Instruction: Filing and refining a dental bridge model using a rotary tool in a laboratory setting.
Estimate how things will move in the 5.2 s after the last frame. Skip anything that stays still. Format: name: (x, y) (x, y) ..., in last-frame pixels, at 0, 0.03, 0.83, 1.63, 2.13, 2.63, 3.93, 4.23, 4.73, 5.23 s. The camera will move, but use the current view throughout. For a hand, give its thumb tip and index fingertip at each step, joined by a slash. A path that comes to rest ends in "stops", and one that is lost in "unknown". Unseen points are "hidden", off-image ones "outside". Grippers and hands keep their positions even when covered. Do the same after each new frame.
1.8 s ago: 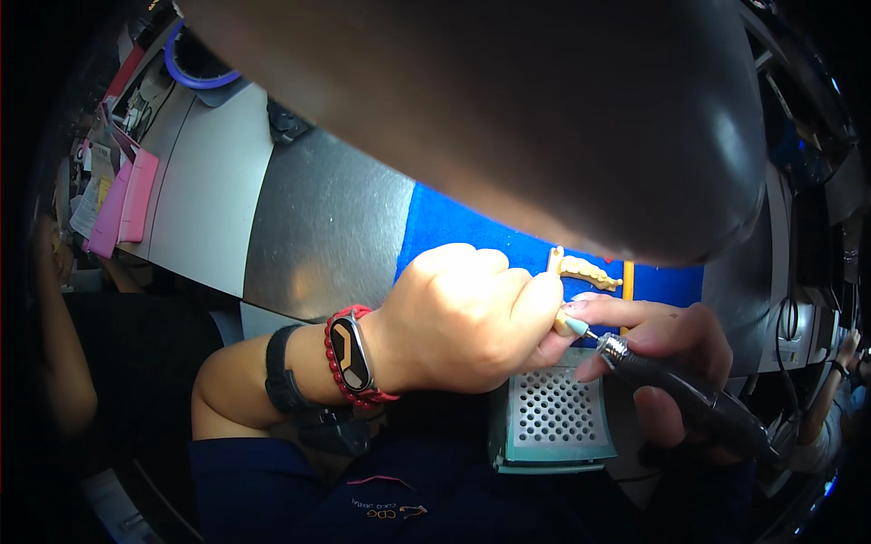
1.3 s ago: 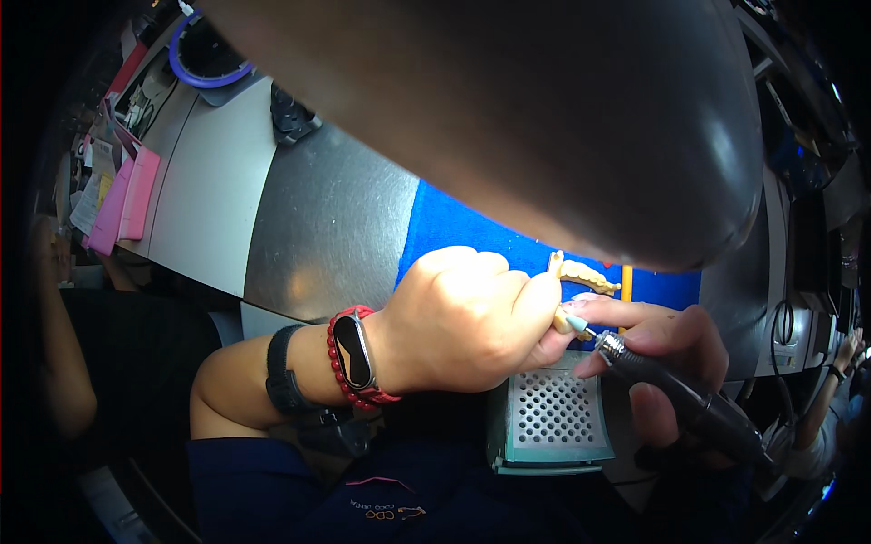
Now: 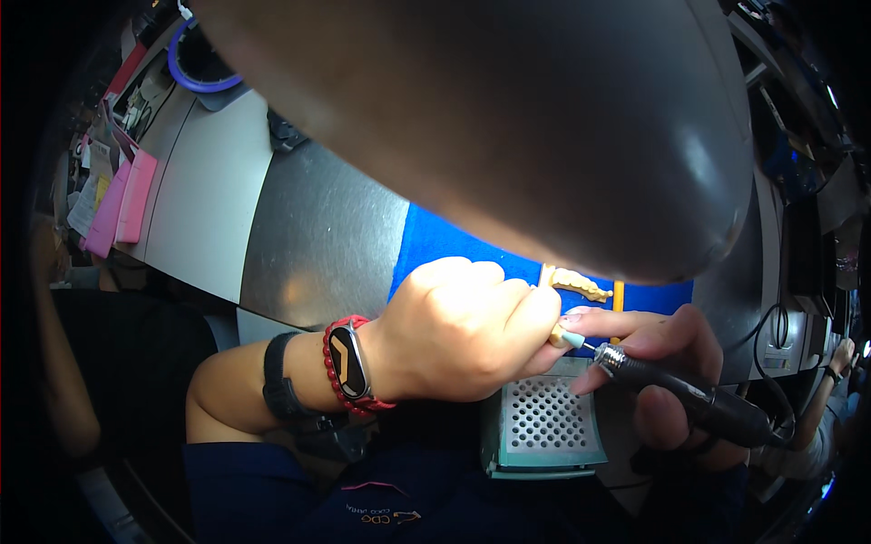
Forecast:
black rotary handpiece: (685, 393) (685, 391) (684, 391) (682, 389) (680, 400) (681, 350) (688, 388) (683, 390) (685, 396) (686, 397)
small beige dental crown piece: (558, 336) (558, 336) (558, 336) (557, 333) (557, 333) (575, 339) (561, 332) stops
left hand: (550, 338)/(520, 321) (550, 339)/(520, 321) (555, 342)/(523, 317) (550, 341)/(534, 294) (552, 339)/(528, 310) (553, 333)/(529, 319) stops
right hand: (646, 403)/(634, 344) (650, 403)/(635, 345) (649, 404)/(633, 344) (644, 403)/(630, 340) (637, 416)/(635, 349) (576, 345)/(606, 262) (656, 393)/(636, 337) (648, 397)/(629, 340) (643, 413)/(630, 350) (642, 412)/(633, 351)

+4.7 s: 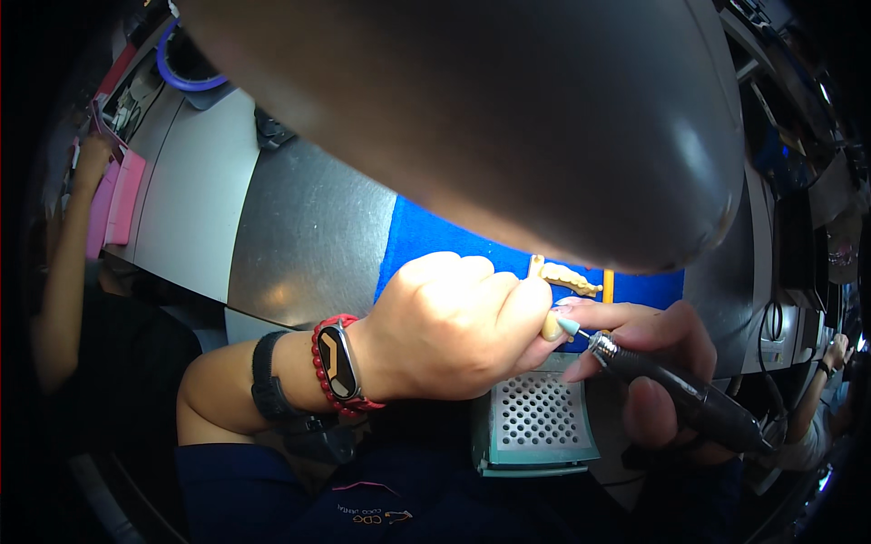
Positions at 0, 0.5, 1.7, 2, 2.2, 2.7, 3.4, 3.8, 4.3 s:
black rotary handpiece: (678, 390) (679, 392) (695, 345) (698, 375) (692, 386) (680, 405) (746, 267) (691, 250) (653, 341)
small beige dental crown piece: (551, 326) (551, 326) (551, 337) (546, 328) (547, 326) (546, 327) (513, 271) (496, 242) (496, 242)
teal cone polishing bit: (569, 326) (571, 327) (574, 330) (575, 331) (572, 333) (565, 339) (557, 266) (552, 228) hidden
left hand: (547, 326)/(513, 314) (541, 328)/(511, 315) (542, 334)/(507, 324) (535, 330)/(512, 312) (537, 326)/(507, 313) (537, 329)/(505, 318) (494, 237)/(469, 206) (523, 279)/(518, 184) (569, 343)/(586, 308)
right hand: (636, 408)/(621, 345) (634, 408)/(624, 346) (616, 339)/(608, 277) (666, 373)/(616, 339) (649, 397)/(622, 336) (603, 409)/(611, 358) (716, 224)/(687, 209) (670, 266)/(646, 225) (621, 357)/(656, 312)

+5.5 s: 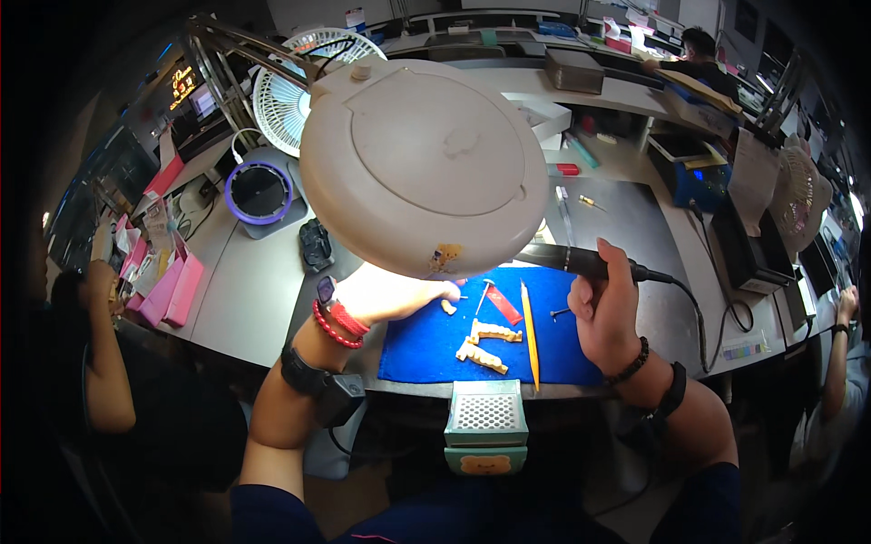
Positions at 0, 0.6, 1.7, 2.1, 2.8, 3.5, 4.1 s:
black rotary handpiece: (574, 261) (559, 256) (544, 255) (537, 260) (513, 321) (510, 301) hidden
round white magnifier lamp: (422, 169) (422, 169) (422, 169) (422, 169) (422, 169) (422, 169) (412, 220)
left hand: (453, 287)/(461, 271) (430, 270)/(432, 264) (437, 259)/(444, 256) (434, 270)/(442, 255) (485, 361)/(497, 340) (499, 328)/(492, 296) (427, 293)/(444, 248)
right hand: (599, 245)/(597, 271) (572, 236)/(561, 251) (569, 229)/(558, 270) (559, 235)/(551, 276) (493, 338)/(466, 324) (527, 303)/(517, 278) (536, 293)/(538, 282)

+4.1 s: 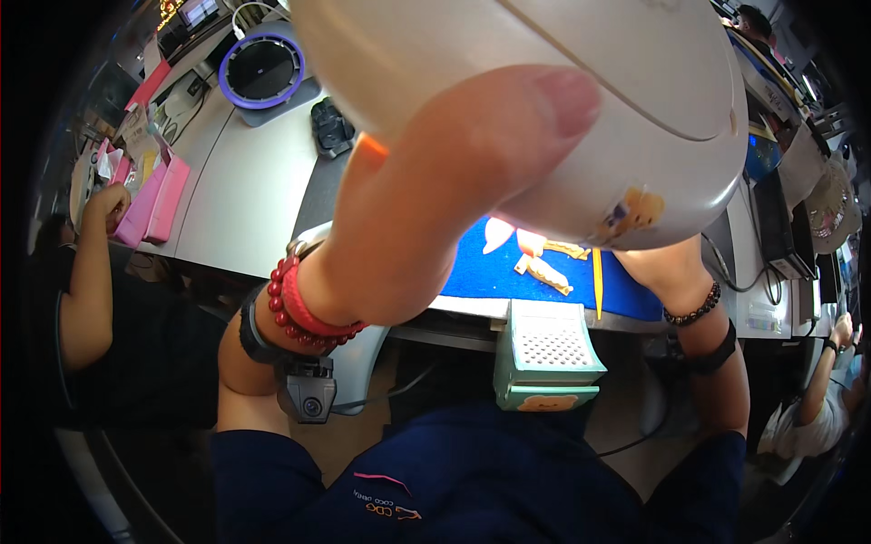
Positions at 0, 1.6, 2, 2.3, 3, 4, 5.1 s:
round white magnifier lamp: (531, 88) (470, 186) stops
left hand: (571, 193)/(582, 135) (543, 296)/(541, 297) (555, 297)/(552, 302) (537, 284)/(534, 292) (512, 287)/(512, 293) (531, 300)/(529, 308) (530, 306)/(526, 309)
right hand: (609, 212)/(612, 199) (596, 289)/(585, 260) (600, 296)/(586, 265) (596, 283)/(587, 255) (578, 282)/(609, 257) (579, 291)/(605, 239) (571, 295)/(612, 266)

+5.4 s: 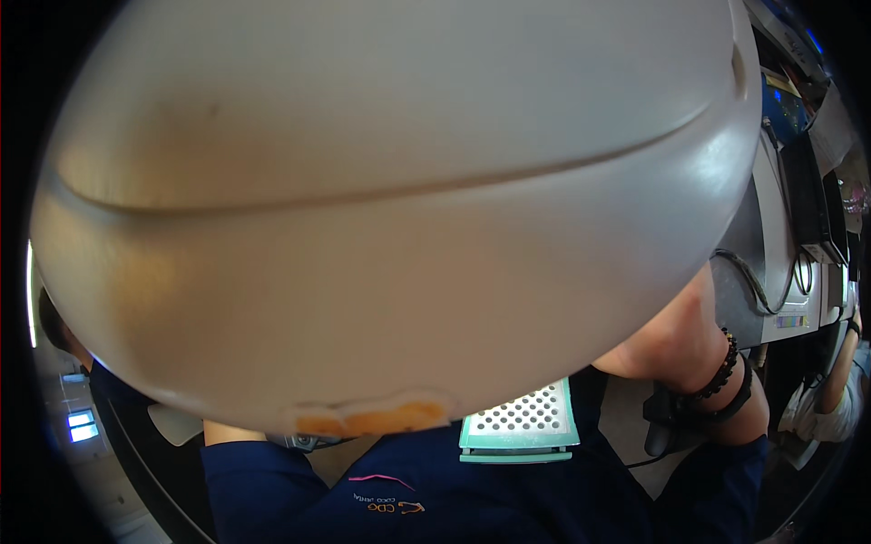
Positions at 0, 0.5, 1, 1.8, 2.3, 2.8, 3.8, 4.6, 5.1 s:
left hand: (488, 342)/(488, 344) (484, 339)/(483, 353) (480, 349)/(484, 354) (468, 332)/(474, 335) (464, 328)/(473, 330) (471, 327)/(479, 328) (468, 336)/(474, 340) (469, 333)/(474, 337) unknown
right hand: (545, 328)/(592, 283) (549, 325)/(590, 268) (551, 322)/(584, 251) (552, 324)/(592, 281) (574, 336)/(554, 303) (552, 315)/(604, 265) (546, 334)/(604, 295) (552, 344)/(600, 296) (555, 333)/(611, 300)

